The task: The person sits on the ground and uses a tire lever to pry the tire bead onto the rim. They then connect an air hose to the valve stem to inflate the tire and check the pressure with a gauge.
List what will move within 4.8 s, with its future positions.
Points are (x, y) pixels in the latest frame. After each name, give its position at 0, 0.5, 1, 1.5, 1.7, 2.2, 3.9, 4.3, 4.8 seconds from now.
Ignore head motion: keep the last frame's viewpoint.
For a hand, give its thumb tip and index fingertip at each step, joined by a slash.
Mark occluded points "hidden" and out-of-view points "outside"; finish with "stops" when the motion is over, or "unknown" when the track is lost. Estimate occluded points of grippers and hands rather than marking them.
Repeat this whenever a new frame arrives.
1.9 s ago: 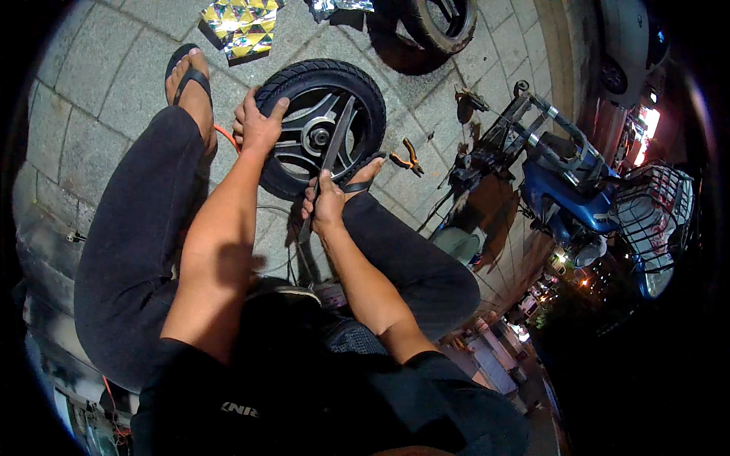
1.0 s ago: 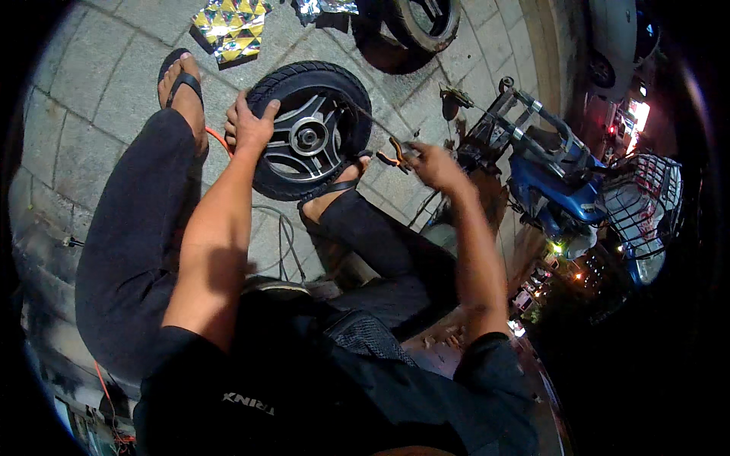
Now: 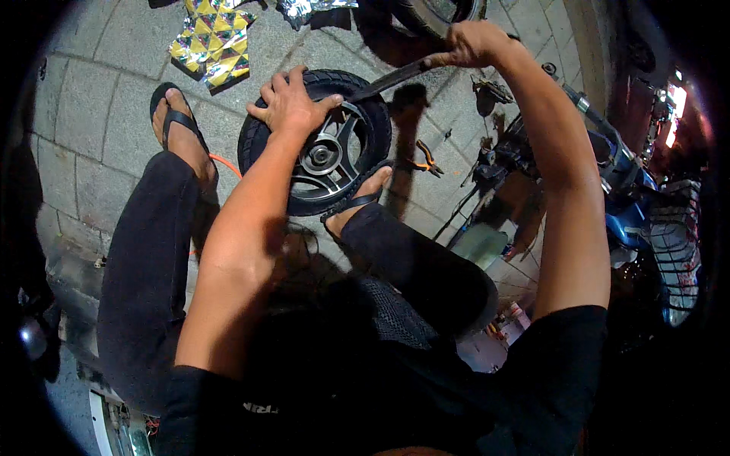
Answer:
metal tire lever: (408, 72) (409, 150) (358, 191) (353, 199) (352, 200) (347, 189) (357, 195) (405, 186) (426, 151)
right hand: (431, 63)/(471, 54) (430, 176)/(433, 187) (349, 207)/(344, 225) (341, 214)/(331, 223) (338, 219)/(330, 228) (330, 209)/(323, 216) (343, 211)/(338, 222) (416, 209)/(411, 219) (443, 157)/(464, 172)

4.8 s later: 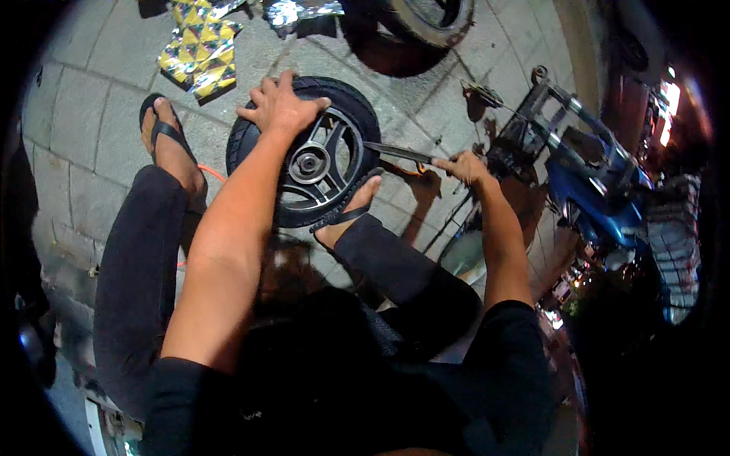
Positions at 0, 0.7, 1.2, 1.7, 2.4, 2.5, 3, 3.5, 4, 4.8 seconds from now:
metal tire lever: (416, 157) (437, 152) (417, 125) (413, 122) (412, 138) (412, 142) (326, 171) (321, 163) (310, 185) (229, 238)
left hand: (323, 102)/(286, 73) (302, 97)/(281, 72) (282, 97)/(273, 74) (267, 107)/(235, 107) (264, 112)/(248, 98) (261, 113)/(247, 98) (260, 109)/(247, 97) (257, 111)/(244, 100) (256, 111)/(242, 100) (259, 115)/(237, 106)
right hand: (434, 162)/(456, 176) (460, 164)/(470, 168) (435, 132)/(452, 132) (439, 124)/(461, 127) (446, 155)/(448, 152) (443, 157)/(450, 154) (358, 190)/(382, 181) (350, 180)/(366, 169) (333, 211)/(344, 199) (198, 251)/(194, 256)

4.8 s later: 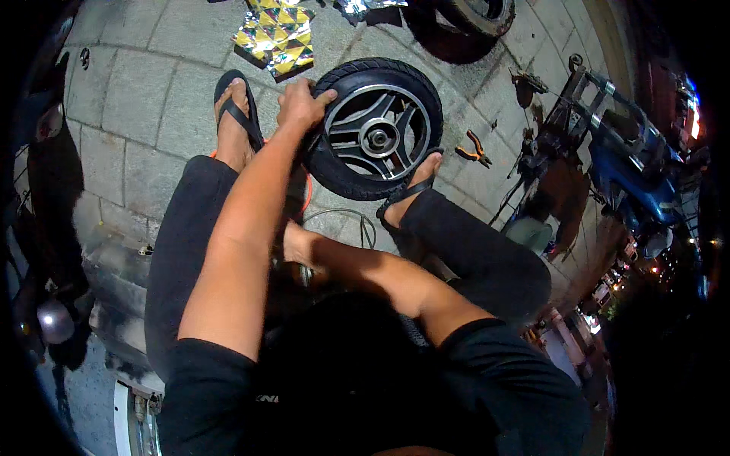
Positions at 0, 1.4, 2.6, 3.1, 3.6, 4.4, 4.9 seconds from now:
metal tire lever: (299, 211) (388, 157) (385, 157) (356, 206) (305, 212) (398, 172) (396, 169)
left hand: (333, 95)/(308, 87) (330, 99)/(316, 71) (333, 103)/(316, 76) (331, 102)/(320, 73) (331, 110)/(315, 80) (322, 147)/(298, 151) (318, 150)/(292, 159)
right hand: (266, 222)/(261, 229) (413, 164)/(428, 164) (409, 162)/(426, 167) (362, 232)/(364, 239) (282, 247)/(286, 247) (441, 199)/(446, 189) (423, 174)/(437, 172)

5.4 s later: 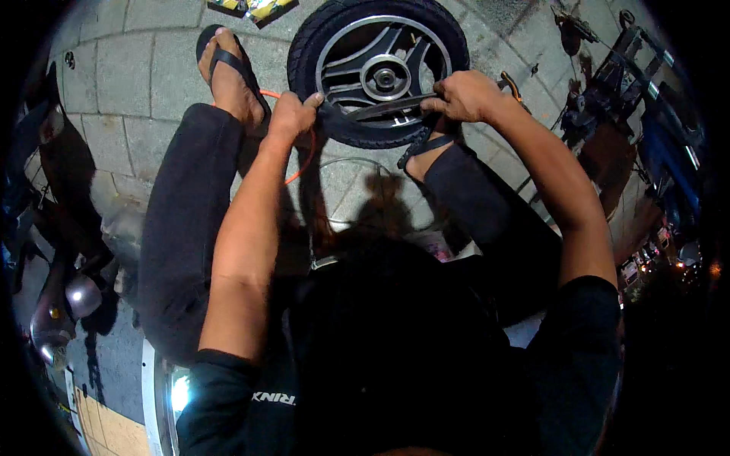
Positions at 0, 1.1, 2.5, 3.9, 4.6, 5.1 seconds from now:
scooter wheel with black tire: (380, 72) (384, 68) (380, 44) stops
metal tire lever: (399, 105) (347, 187) (430, 108) (413, 68) (406, 136) (338, 186)
left hand: (321, 96)/(293, 106) (329, 86)/(300, 89) (344, 84)/(287, 79) (344, 91)/(287, 84) (343, 89)/(284, 78) (344, 92)/(289, 71)
right hand: (427, 103)/(450, 95) (347, 226)/(358, 225) (470, 134)/(489, 135) (454, 59)/(476, 47) (446, 181)/(455, 174) (319, 228)/(321, 228)

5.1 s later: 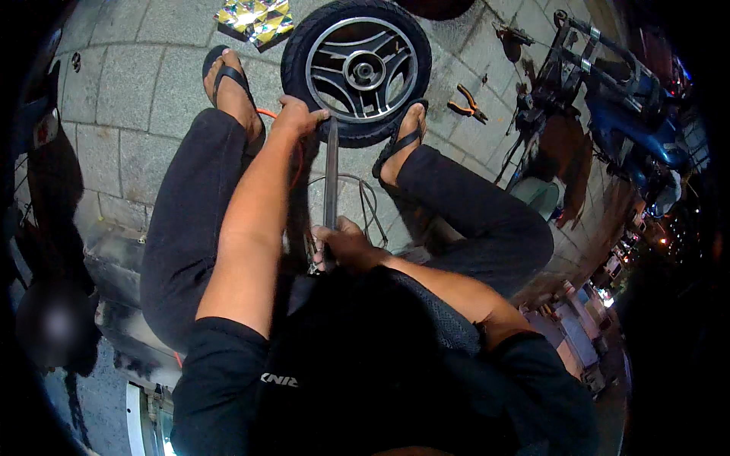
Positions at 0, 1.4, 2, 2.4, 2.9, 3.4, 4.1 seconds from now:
scooter wheel with black tire: (358, 73) (357, 58) (327, 36) (300, 50) (278, 71) (326, 52) (356, 48)
left hand: (327, 113)/(278, 98) (326, 97)/(319, 89) (367, 39)/(322, 18) (341, 71)/(289, 42) (318, 98)/(263, 48) (342, 90)/(296, 68) (368, 89)/(320, 64)
right hand: (316, 226)/(316, 232) (552, 206)/(559, 208) (515, 120)/(517, 122) (363, 59)/(364, 59) (321, 63)/(324, 57) (331, 46)/(321, 44) (344, 56)/(339, 53)

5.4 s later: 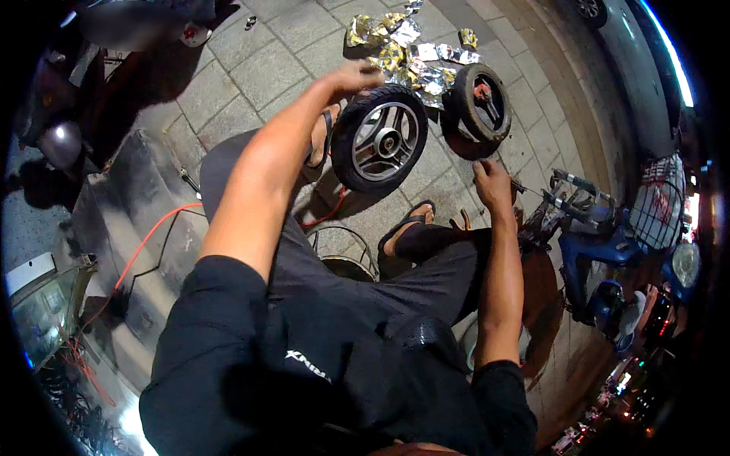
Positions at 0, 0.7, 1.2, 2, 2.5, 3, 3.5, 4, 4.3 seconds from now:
tire inflator gauge with orange air hose: (192, 185) (211, 198) (214, 204) (312, 208) (360, 194) (329, 184) (361, 179) (447, 171) (444, 146)
left hand: (382, 82)/(376, 68) (217, 192)/(209, 193) (220, 198)/(220, 204) unknown
right hand: (474, 164)/(477, 162) (446, 163)/(451, 162) (436, 158)/(440, 157) (295, 228)/(300, 221) (367, 175)/(360, 183) (324, 173)/(325, 175) (364, 154)/(361, 158) (451, 150)/(431, 153) (454, 111)/(435, 118)

